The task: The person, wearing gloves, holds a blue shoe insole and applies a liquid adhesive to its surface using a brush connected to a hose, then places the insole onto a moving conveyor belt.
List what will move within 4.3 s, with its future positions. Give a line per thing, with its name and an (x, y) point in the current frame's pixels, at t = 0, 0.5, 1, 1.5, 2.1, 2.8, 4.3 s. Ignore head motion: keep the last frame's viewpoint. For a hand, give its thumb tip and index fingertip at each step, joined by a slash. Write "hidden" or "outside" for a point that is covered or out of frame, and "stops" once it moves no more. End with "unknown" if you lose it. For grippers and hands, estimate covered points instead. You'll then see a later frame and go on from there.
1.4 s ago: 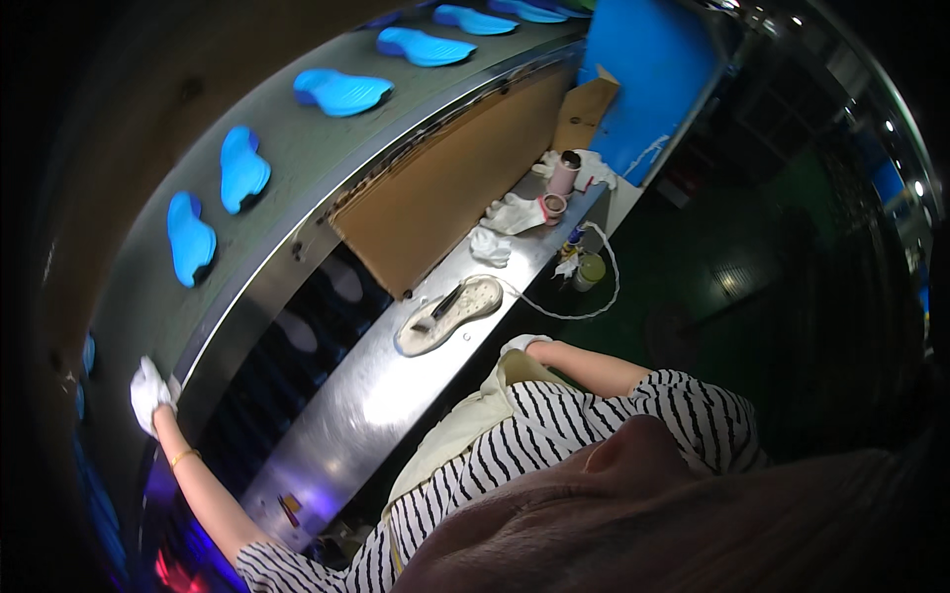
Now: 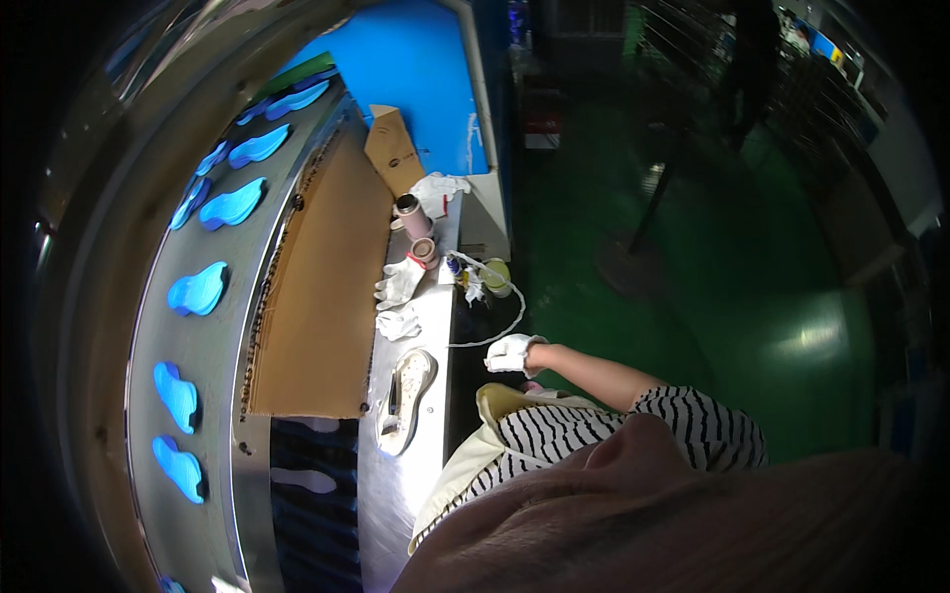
left hand: (209, 538)/(216, 541) (206, 529)/(215, 534) (211, 563)/(223, 568) (217, 581)/(233, 587) (216, 577)/(228, 582) (211, 577)/(225, 576) (536, 565)/(546, 562)
right hand: (488, 368)/(494, 368) (504, 380)/(514, 381) (534, 400)/(532, 398) (534, 401)/(530, 398) (540, 312)/(537, 304) (469, 379)/(460, 370) (465, 417)/(460, 409)

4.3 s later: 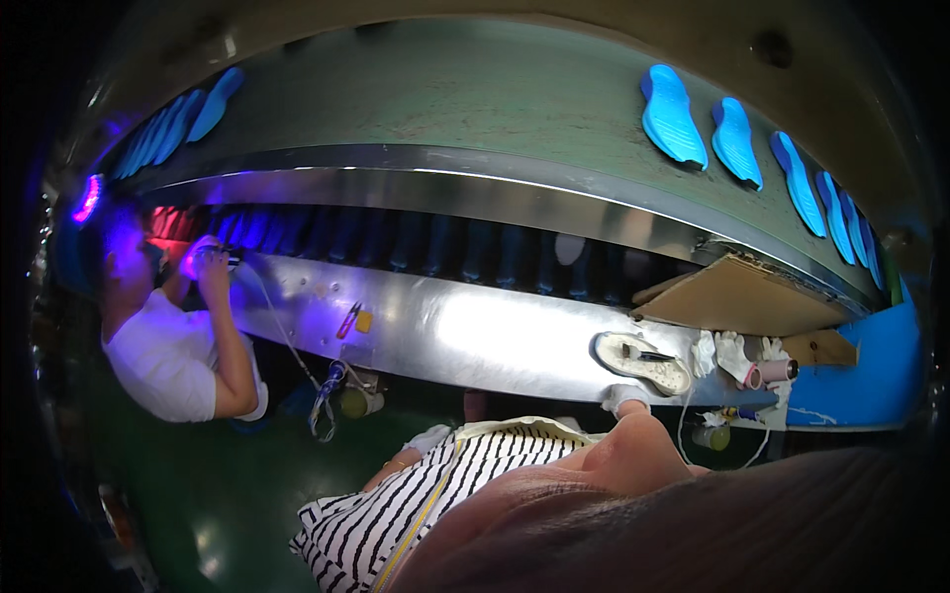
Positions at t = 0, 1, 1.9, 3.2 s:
left hand: (423, 455)/(422, 460) (426, 446)/(422, 450) (459, 456)/(455, 458) (500, 344)/(490, 316)
right hand: (606, 406)/(610, 398) (621, 457)/(623, 455) (591, 452)/(594, 449) (617, 392)/(618, 385)

